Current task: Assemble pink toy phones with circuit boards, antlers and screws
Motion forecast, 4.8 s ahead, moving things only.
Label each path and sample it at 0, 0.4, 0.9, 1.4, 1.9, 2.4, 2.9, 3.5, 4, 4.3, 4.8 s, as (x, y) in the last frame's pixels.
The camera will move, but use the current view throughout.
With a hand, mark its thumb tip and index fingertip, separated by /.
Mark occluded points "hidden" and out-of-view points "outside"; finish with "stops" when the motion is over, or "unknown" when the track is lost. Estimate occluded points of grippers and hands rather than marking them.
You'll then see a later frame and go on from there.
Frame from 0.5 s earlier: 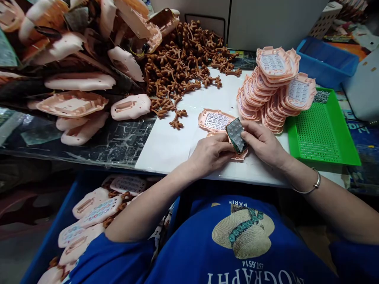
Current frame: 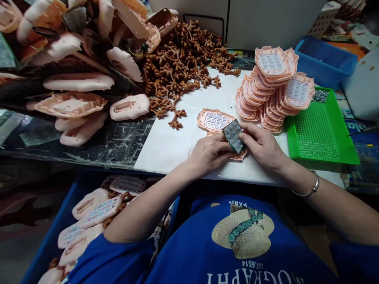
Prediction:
green circuit board: (234, 136) (235, 134) (235, 134) (233, 136) (234, 136) (229, 137) (229, 151) (244, 163) (244, 163) (244, 164) (246, 162)
pink phone back shell: (237, 155) (237, 154) (238, 154) (237, 155) (237, 155) (224, 150) (227, 158) (240, 166) (241, 166) (242, 167) (249, 154)
left hand: (235, 153)/(239, 151) (233, 152)/(236, 152) (234, 152)/(237, 151) (234, 152)/(238, 151) (235, 152)/(238, 152) (211, 139)/(213, 137) (220, 163)/(220, 138) (243, 180)/(233, 153) (243, 178)/(232, 153) (244, 179)/(232, 154) (254, 182)/(251, 166)
right hand: (240, 135)/(232, 128) (240, 134)/(233, 130) (241, 132)/(231, 125) (240, 133)/(232, 129) (240, 134)/(233, 129) (234, 134)/(227, 131) (231, 145)/(220, 141) (248, 173)/(242, 153) (248, 173)/(244, 154) (248, 173)/(245, 156) (246, 170)/(243, 158)

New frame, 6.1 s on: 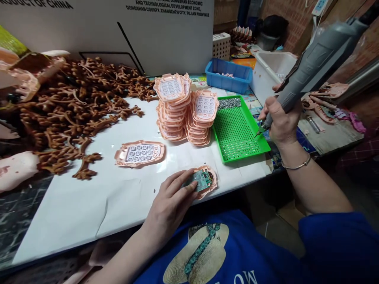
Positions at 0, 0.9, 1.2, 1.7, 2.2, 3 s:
gray electric screwdriver: (311, 69) (264, 122) (218, 137) (216, 133) (218, 130) (312, 68)
left hand: (193, 192)/(199, 186) (197, 194)/(199, 194) (198, 195)/(199, 195) (197, 195)/(198, 195) (198, 195)/(199, 194) (193, 192)/(203, 182)
right hand: (272, 93)/(271, 79) (265, 97)/(260, 81) (195, 150)/(201, 122) (188, 152)/(195, 129) (184, 158)/(197, 140) (264, 98)/(276, 87)

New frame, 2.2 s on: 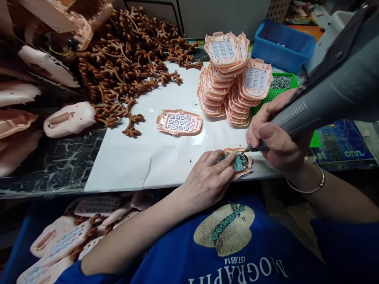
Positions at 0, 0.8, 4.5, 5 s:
green circuit board: (237, 163) (241, 157) (241, 167) (204, 161)
pink phone back shell: (239, 166) (240, 161) (242, 168) (207, 162)
gray electric screwdriver: (323, 96) outside (318, 130) hidden
left hand: (232, 173)/(231, 172) (226, 169)/(240, 162) (231, 157)/(231, 157) (174, 144)/(178, 142)
right hand: (257, 128)/(265, 111) (366, 68)/outside (249, 154)/(257, 113) unknown

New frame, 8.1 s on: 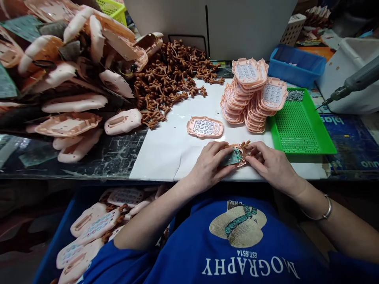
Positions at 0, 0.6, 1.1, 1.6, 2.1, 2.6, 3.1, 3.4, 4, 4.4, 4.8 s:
pink phone back shell: (234, 159) (234, 159) (235, 160) (234, 160) (234, 160) (221, 142) (206, 126) (206, 128) (214, 143) (244, 164) (248, 161)
pink keypad front shell: (205, 127) (205, 127) (205, 127) (205, 127) (205, 127) (205, 127) (201, 134) (202, 135) (208, 153) (244, 170) (251, 165)
brown antler piece: (246, 151) (244, 152) (243, 154) (243, 151) (243, 151) (203, 121) (182, 123) (182, 125) (184, 136) (235, 147) (247, 145)
left hand: (235, 166)/(237, 150) (234, 167)/(236, 150) (235, 167)/(237, 151) (236, 168)/(236, 152) (238, 172)/(236, 150) (214, 146)/(209, 124) (153, 138)/(155, 128) (160, 139)/(161, 129) (208, 151)/(214, 144) (239, 168)/(243, 150) (246, 163)/(248, 150)
right hand: (247, 156)/(246, 148) (248, 150)/(243, 142) (240, 154)/(240, 149) (244, 156)/(237, 149) (242, 155)/(236, 152) (215, 164)/(218, 126) (203, 135)/(197, 118) (203, 137)/(197, 122) (214, 161)/(208, 131) (243, 158)/(241, 150) (251, 156)/(252, 150)

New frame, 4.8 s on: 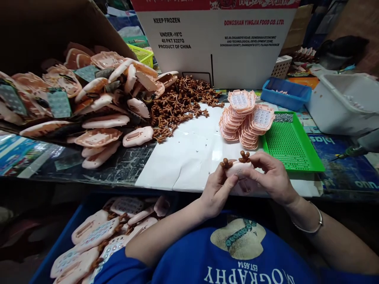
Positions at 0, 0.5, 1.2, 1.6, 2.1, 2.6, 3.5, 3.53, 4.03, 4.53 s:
pink phone back shell: (242, 176) (239, 179) (230, 182) (227, 176) (224, 178) (222, 171) (220, 162) (221, 163) (239, 215) (256, 180)
pink keypad front shell: (242, 179) (238, 181) (231, 182) hidden hidden hidden hidden hidden hidden hidden
brown antler piece: (235, 160) (230, 160) (224, 163) (219, 159) (215, 158) (210, 153) (213, 134) (214, 135) (253, 186) (259, 154)
gray electric screwdriver: (366, 144) (366, 144) (366, 144) (366, 144) (366, 144) (366, 144) (366, 144) (366, 144) outside outside
left hand: (236, 176)/(240, 165) (233, 177)/(234, 165) (224, 176)/(228, 165) (220, 172)/(223, 162) (215, 169)/(221, 161) (207, 162)/(212, 154) (221, 147)/(225, 144) (221, 147)/(224, 144) (254, 206)/(251, 199) (265, 168)/(259, 162)
right hand: (241, 170)/(243, 166) (241, 168)/(237, 164) (232, 169)/(227, 164) (232, 169)/(229, 165) (233, 176)/(230, 169) (232, 178)/(229, 169) (268, 175)/(271, 163) (281, 173)/(295, 161) (369, 119)/(371, 112) (335, 116)/(338, 110)

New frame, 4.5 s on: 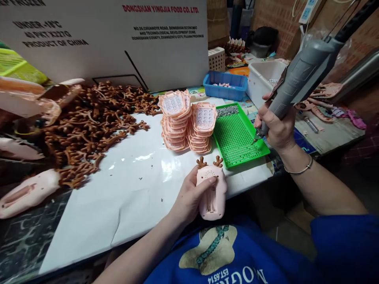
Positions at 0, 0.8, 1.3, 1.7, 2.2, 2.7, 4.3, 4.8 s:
pink phone back shell: (211, 192) (214, 191) (214, 192) (212, 194) (216, 214) (217, 212) (211, 201) (208, 213)
brown antler piece: (210, 162) (212, 162) (211, 163) (204, 164) (219, 178) (223, 178) (201, 169) (212, 180)
gray electric screwdriver: (299, 79) (291, 87) (251, 134) (280, 100) (298, 79) (296, 90) hidden (290, 92)
left hand: (217, 177)/(213, 169) (217, 173)/(214, 167) (216, 173)/(214, 167) (216, 172)/(214, 169) (221, 193)/(219, 188) (222, 200)/(222, 190) (210, 184)/(211, 177) (213, 200)/(213, 193)
right hand: (259, 107)/(262, 99) (258, 102)/(267, 94) (217, 161)/(224, 127) unknown

